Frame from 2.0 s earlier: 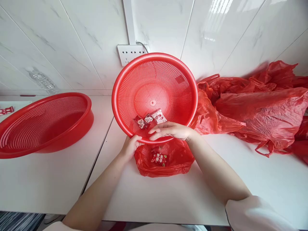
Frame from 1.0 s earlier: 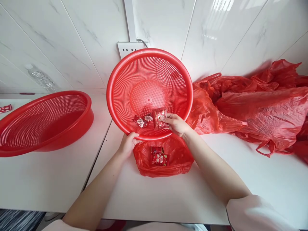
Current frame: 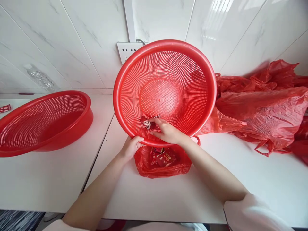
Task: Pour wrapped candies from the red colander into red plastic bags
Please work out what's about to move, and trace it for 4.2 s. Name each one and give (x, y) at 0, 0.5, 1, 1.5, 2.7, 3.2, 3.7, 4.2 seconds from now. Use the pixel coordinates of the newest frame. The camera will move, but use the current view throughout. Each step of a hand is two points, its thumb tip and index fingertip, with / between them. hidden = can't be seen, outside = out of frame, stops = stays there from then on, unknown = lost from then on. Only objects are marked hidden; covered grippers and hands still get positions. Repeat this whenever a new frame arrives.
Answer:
red plastic colander: (164, 94) (155, 93) (151, 91) (159, 94) (153, 93) (155, 94) (158, 96) (143, 92)
red candy with white emblem: (153, 124) (157, 129) (158, 125) hidden (158, 118) (162, 152) stops
red candy with white emblem: (146, 123) (146, 123) (146, 123) (146, 123) (146, 123) (146, 123) (156, 126) (157, 138)
left hand: (144, 137)/(148, 127) (142, 135)/(145, 127) (139, 133)/(142, 126) (142, 135)/(145, 127) (140, 134)/(143, 125) (141, 134)/(144, 127) (142, 135)/(145, 126) (136, 131)/(140, 127)
right hand: (153, 132)/(148, 121) (154, 127)/(151, 122) (157, 126)/(155, 121) (155, 130)/(149, 122) (161, 113)/(156, 111) (158, 128)/(154, 121) (157, 124)/(152, 122) (156, 131)/(152, 132)

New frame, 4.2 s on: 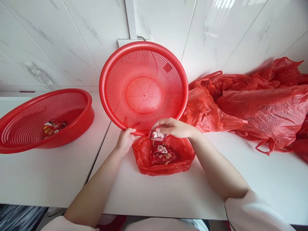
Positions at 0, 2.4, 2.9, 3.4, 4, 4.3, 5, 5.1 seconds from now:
red plastic colander: (144, 90) hidden (25, 147) (18, 140) stops
red plastic bag: (163, 157) (163, 157) (163, 157) (163, 157) (165, 158) (175, 151) (157, 138) (157, 137)
right hand: (157, 129)/(152, 130) (115, 158)/(114, 143) (78, 148)/(80, 133) (130, 146)/(119, 141) (197, 137)/(189, 132) (267, 70)/(270, 64) (172, 112)/(161, 107) (176, 107)/(171, 106)

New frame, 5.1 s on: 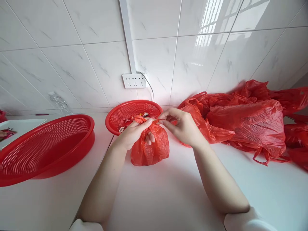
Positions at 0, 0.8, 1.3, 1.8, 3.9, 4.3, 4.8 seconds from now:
red plastic bag: (150, 144) (155, 148) (162, 151) (166, 148) hidden outside outside
left hand: (153, 119)/(157, 125) (151, 129)/(159, 131) (156, 128)/(156, 127) (146, 135)/(134, 136) (136, 129)/(133, 132) (135, 131)/(132, 135) (137, 132)/(136, 134)
right hand: (164, 120)/(161, 120) (164, 125)/(155, 109) (165, 122)/(159, 122) (190, 128)/(194, 136) (254, 118)/(248, 113) (213, 108)/(209, 107) (205, 106)/(204, 106)

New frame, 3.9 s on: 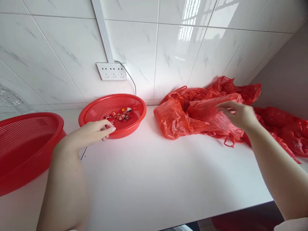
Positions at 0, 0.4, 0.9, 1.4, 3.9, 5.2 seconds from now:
red plastic bag: hidden hidden (183, 102) hidden (141, 158) (133, 158)
left hand: (114, 128)/(111, 132) (113, 131)/(110, 135) (115, 131)/(115, 134) (115, 131)/(114, 134) (122, 165)/(125, 161) (122, 155)/(120, 159)
right hand: (222, 111)/(218, 107) (191, 103)/(188, 102) (185, 102)/(183, 101) unknown

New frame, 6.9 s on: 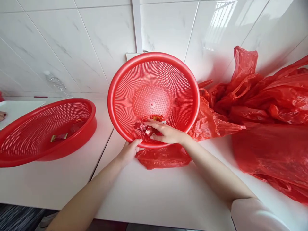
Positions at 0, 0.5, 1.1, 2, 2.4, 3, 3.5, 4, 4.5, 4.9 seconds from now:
red plastic colander: (153, 100) (146, 98) (142, 97) (141, 95) (138, 95) (143, 94) (144, 93) (142, 95) (145, 96) (142, 96)
pink and red square snack packet: hidden hidden (161, 128) (167, 150) (167, 150) (167, 150) (167, 150) (167, 150) hidden hidden
red candy with white dots: hidden hidden hidden (159, 129) (168, 128) (149, 158) stops
dark wrapped candy: hidden hidden hidden hidden hidden hidden (160, 127) (165, 158) stops
red candy with white dots: hidden hidden hidden hidden hidden hidden hidden hidden (154, 130) (161, 134)
left hand: (143, 139)/(146, 134) (142, 137)/(145, 132) (140, 135)/(143, 133) (141, 135)/(144, 129) (139, 134)/(141, 125) (141, 136)/(143, 126) (142, 136)/(144, 127) stops
right hand: (153, 136)/(144, 123) (158, 139)/(149, 127) (167, 127)/(171, 134) (157, 135)/(152, 133) (165, 135)/(165, 136) (160, 128)/(154, 129) (160, 130)/(152, 125) (161, 132)/(155, 128) (155, 132)/(149, 129) (163, 130)/(158, 130)

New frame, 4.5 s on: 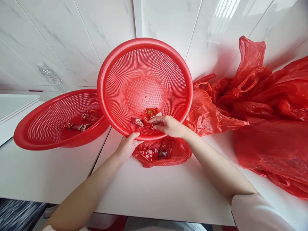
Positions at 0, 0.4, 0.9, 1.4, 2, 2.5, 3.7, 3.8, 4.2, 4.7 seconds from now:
red plastic colander: (145, 90) (141, 89) (160, 93) (140, 87) (141, 86) (155, 92) (144, 90) (145, 90) (141, 88) (136, 83)
red candy with white dots: (154, 126) (161, 129) (149, 157) stops
red candy with white emblem: (137, 121) (137, 121) (142, 126) (152, 144) (152, 144) (152, 144) (152, 144) (152, 144) (152, 144) hidden
dark red candy with white lettering: hidden hidden hidden (155, 119) (166, 147) (166, 147) (166, 147) (166, 147) (166, 147) hidden
small orange-red candy: (143, 115) (143, 115) (143, 115) (143, 115) (143, 115) (153, 133) (157, 156) stops
red and gold snack packet: (153, 113) (153, 113) (153, 113) (153, 113) (153, 113) (153, 113) (159, 109) (159, 109) (165, 113) (161, 146)
left hand: (141, 132)/(144, 124) (139, 131)/(142, 124) (147, 138)/(147, 127) (138, 130)/(140, 121) (138, 130)/(142, 124) (142, 134)/(145, 127) (137, 130)/(140, 124) (137, 130)/(140, 124) (136, 129)/(140, 124) (130, 127)/(136, 124)
right hand: (155, 127)/(148, 125) (163, 125)/(158, 126) (146, 134)/(140, 122) (157, 115)/(153, 113) (162, 119)/(154, 118) (153, 131)/(146, 128) (161, 111)/(160, 108) (161, 111)/(159, 107) (167, 119)/(162, 114) (177, 120)/(170, 108)

